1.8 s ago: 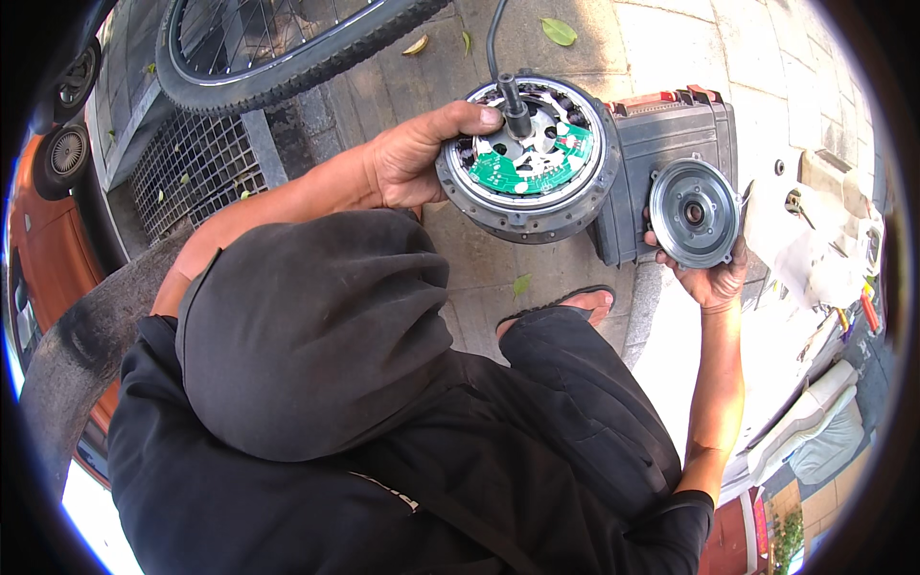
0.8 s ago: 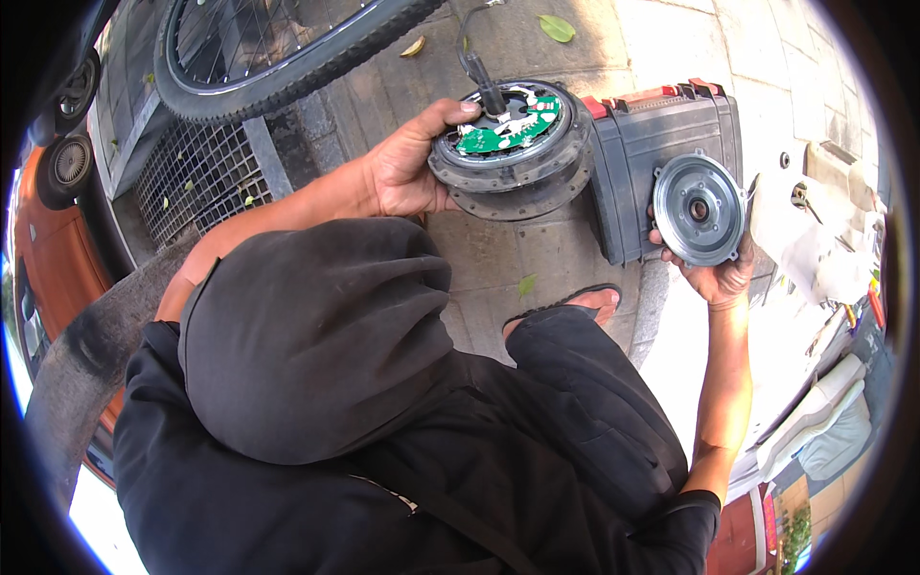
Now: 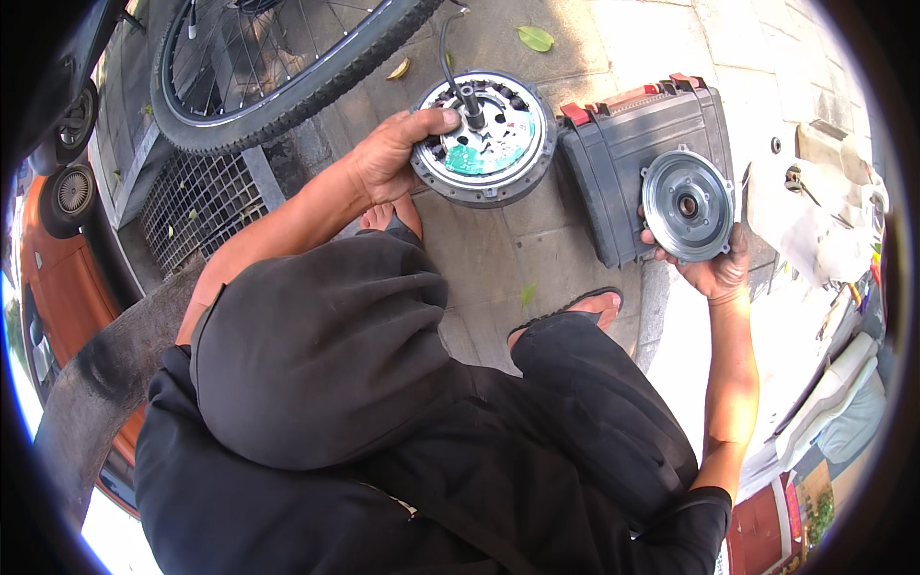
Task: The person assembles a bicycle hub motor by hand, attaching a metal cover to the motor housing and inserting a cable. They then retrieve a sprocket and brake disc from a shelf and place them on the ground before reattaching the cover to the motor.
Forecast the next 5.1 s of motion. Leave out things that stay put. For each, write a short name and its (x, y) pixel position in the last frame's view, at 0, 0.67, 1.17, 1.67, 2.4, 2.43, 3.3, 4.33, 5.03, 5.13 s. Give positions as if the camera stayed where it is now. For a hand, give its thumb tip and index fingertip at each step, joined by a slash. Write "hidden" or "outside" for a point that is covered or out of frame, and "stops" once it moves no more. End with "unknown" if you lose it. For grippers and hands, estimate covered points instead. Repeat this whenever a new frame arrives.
black hub motor housing with cable: (482, 139) (446, 126) (444, 124) (444, 135) stops
round metal motor cover: (687, 206) (684, 207) (682, 199) (683, 208) (687, 205) (687, 203) (710, 187) (705, 190) (678, 172) (665, 165)
left hand: (454, 116)/(473, 119) (452, 119)/(431, 91) (455, 115)/(409, 70) (467, 78)/(430, 47) (601, 65)/(591, 75) (607, 63)/(598, 74) (688, 149)/(655, 166) (675, 198)/(626, 205) (654, 188)/(633, 178) (636, 188)/(629, 169)
right hand: (743, 228)/(675, 183) (741, 227)/(671, 185) (743, 222)/(672, 178) (739, 227)/(675, 185) (741, 227)/(679, 180) (742, 226)/(680, 179) (770, 233)/(708, 150) (763, 243)/(694, 159) (711, 229)/(672, 148) (702, 216)/(654, 145)

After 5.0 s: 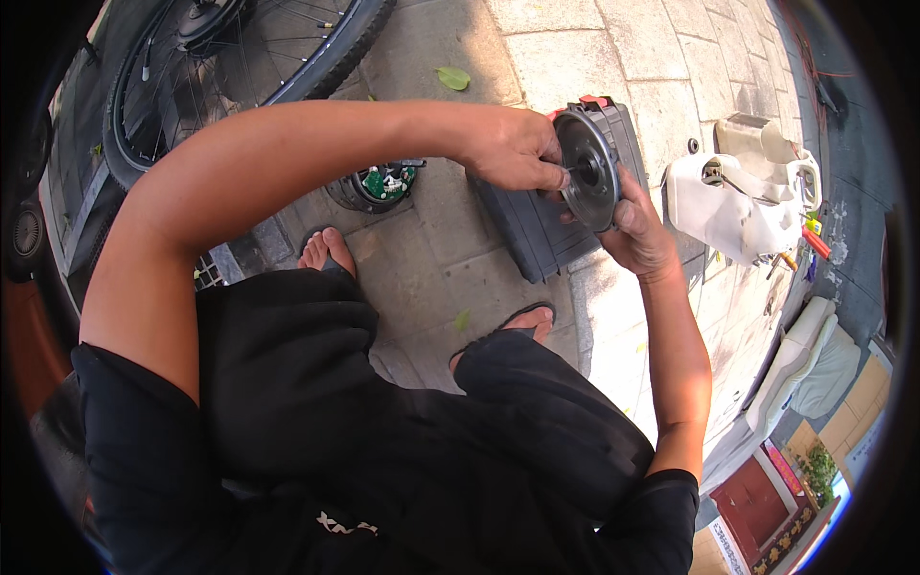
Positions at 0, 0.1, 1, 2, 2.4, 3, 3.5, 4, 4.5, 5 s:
black hub motor housing with cable: (374, 183) (374, 183) (374, 183) (380, 156) (382, 154) (375, 155) (364, 155) (360, 157) (362, 156) (371, 173)
round metal motor cover: (586, 170) (574, 166) (437, 133) (429, 159) (422, 159) (408, 162) (402, 163) (394, 164) (397, 164) (404, 161)
left hand: (567, 187)/(547, 185) (550, 190)/(543, 177) (554, 127)/(551, 112) (408, 175)/(416, 152) (399, 182)/(409, 161) (390, 178)/(399, 153) (375, 143)/(371, 109) (381, 152)/(385, 118) (362, 133)/(358, 102) (319, 135)/(350, 152)
right hand: (623, 207)/(580, 153) (612, 198)/(563, 153) (433, 147)/(456, 134) (452, 165)/(440, 165) (410, 203)/(439, 166) (388, 214)/(440, 159) (383, 213)/(440, 158) (371, 214)/(433, 151) (382, 214)/(435, 146) (379, 193)/(429, 134)

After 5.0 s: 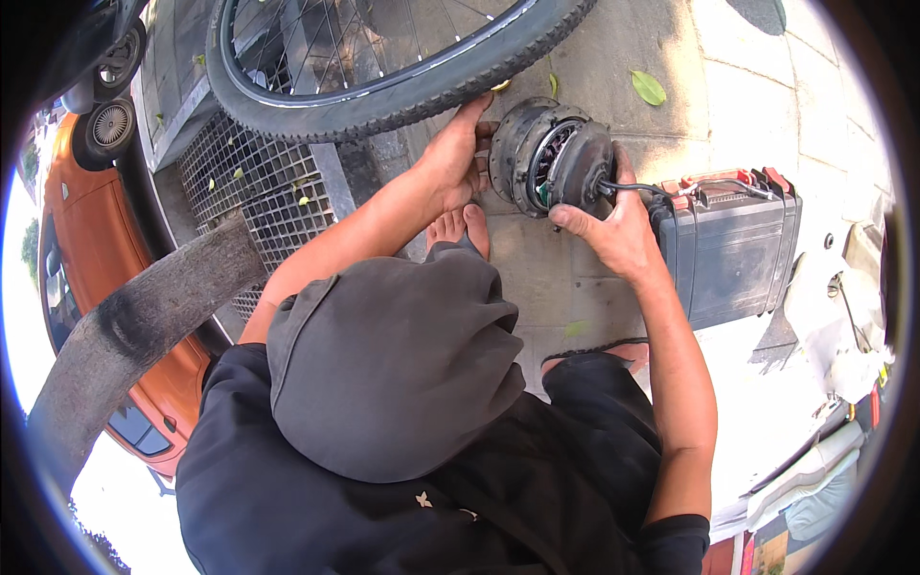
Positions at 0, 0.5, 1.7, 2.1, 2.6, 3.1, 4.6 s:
left hand: (487, 102)/(515, 127) (523, 104)/(568, 146) unknown
right hand: (556, 212)/(611, 143) (597, 155)/(614, 136) unknown

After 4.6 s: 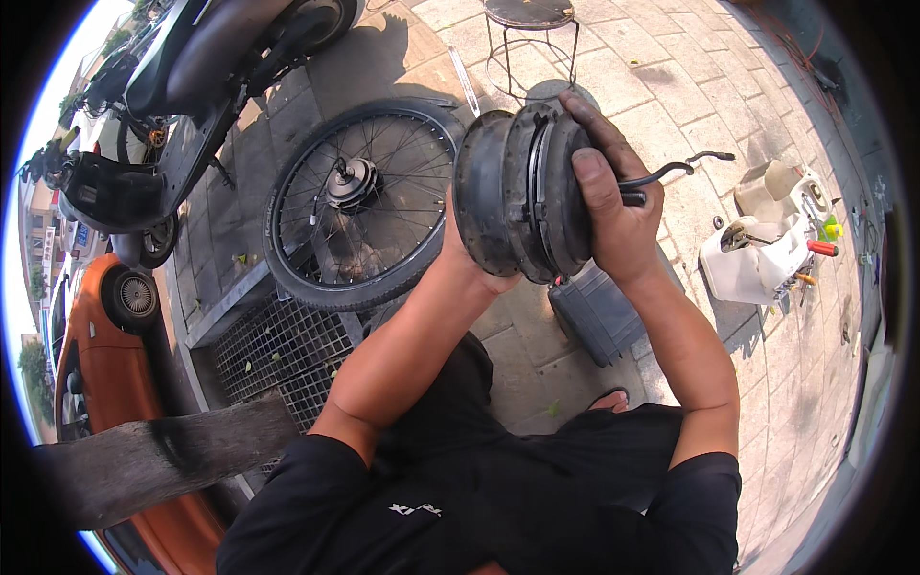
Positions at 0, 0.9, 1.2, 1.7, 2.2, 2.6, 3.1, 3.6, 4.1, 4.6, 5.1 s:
black hub motor housing with cable: (500, 194) (520, 193) (511, 189) (530, 192) (550, 189) (546, 183) (533, 158) (529, 161) (521, 172) (547, 188) (546, 192)
round metal motor cover: (563, 194) (581, 191) (569, 173) (583, 175) (603, 180) (595, 178) (590, 163) (583, 158) (572, 154) (599, 177) (600, 183)
left hand: (505, 147)/(545, 137) (489, 135)/(550, 127) (523, 136)/(555, 128) (523, 144)/(569, 141) (535, 156)/(590, 175) (508, 153)/(561, 153) (471, 111)/(531, 94) (482, 119)/(552, 108) (492, 141)/(555, 128) (511, 157)/(572, 145) (502, 155)/(578, 158)
right hand: (578, 157)/(575, 106) (606, 157)/(588, 99) (592, 164)/(588, 112) (599, 149)/(587, 105) (612, 134)/(576, 109) (608, 131)/(562, 137) (617, 113)/(556, 111) (612, 123)/(549, 147) (606, 150)/(601, 101) (617, 156)/(585, 109) (621, 141)/(579, 103)

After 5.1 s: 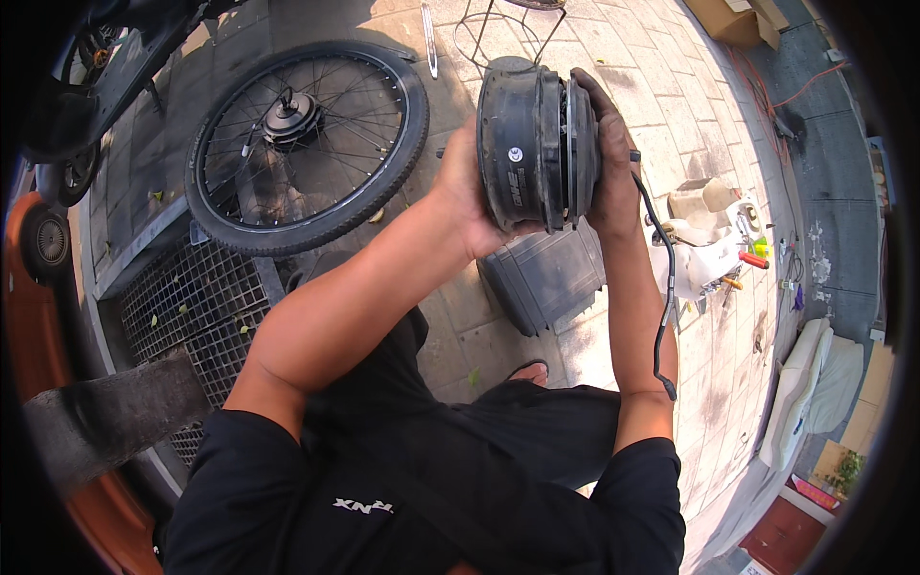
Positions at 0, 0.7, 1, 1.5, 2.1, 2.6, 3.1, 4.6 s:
black hub motor housing with cable: (520, 149) (512, 150) (497, 148) (487, 138) (486, 130) (489, 132) (511, 142) (532, 155)
round metal motor cover: (581, 151) (565, 150) (555, 149) (559, 140) (554, 135) (557, 133) (574, 146) (579, 155)
left hand: (485, 105)/(558, 125) (481, 113)/(547, 133) (506, 107)/(553, 115) (521, 103)/(567, 113) (517, 93)/(563, 102) (511, 92)/(564, 99) (505, 110)/(551, 114) (509, 119)/(563, 137)
right hand: (619, 117)/(572, 76) (592, 108)/(543, 97) (593, 105)/(556, 88) (581, 139)/(599, 73) (571, 147)/(606, 90) (573, 142)/(604, 107) (596, 135)/(580, 77) (600, 159)/(580, 89)

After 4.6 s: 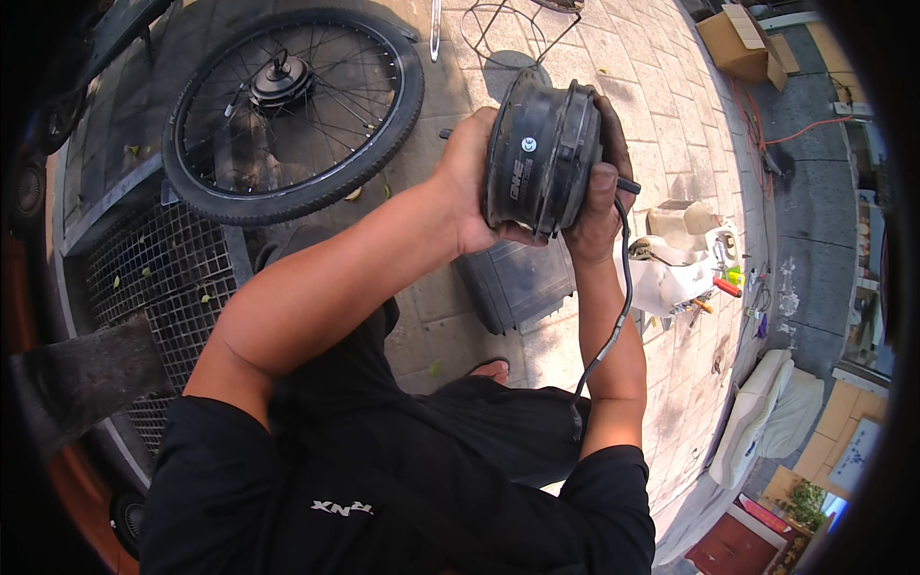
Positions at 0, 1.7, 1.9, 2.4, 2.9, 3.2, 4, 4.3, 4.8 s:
black hub motor housing with cable: (532, 155) (510, 118) (510, 121) (511, 124) (511, 121) (496, 114) (518, 154) (520, 163) (532, 142)
round metal motor cover: (584, 164) (564, 118) (566, 122) (564, 122) (566, 122) (558, 118) (580, 169) (583, 176) (581, 150)
left hand: (515, 114)/(567, 141) (475, 78)/(549, 93) (479, 82)/(553, 97) (474, 86)/(547, 103) (476, 78)/(553, 92) (482, 70)/(558, 85) (592, 202)/(617, 162) (534, 107)/(594, 138) (505, 104)/(575, 112)
right hand: (609, 173)/(593, 97) (556, 174)/(551, 107) (555, 178)/(556, 108) (552, 168)/(553, 111) (557, 178)/(563, 109) (589, 196)/(603, 97) (751, 163)/(712, 208) (822, 231)/(785, 268) (730, 164)/(713, 224)

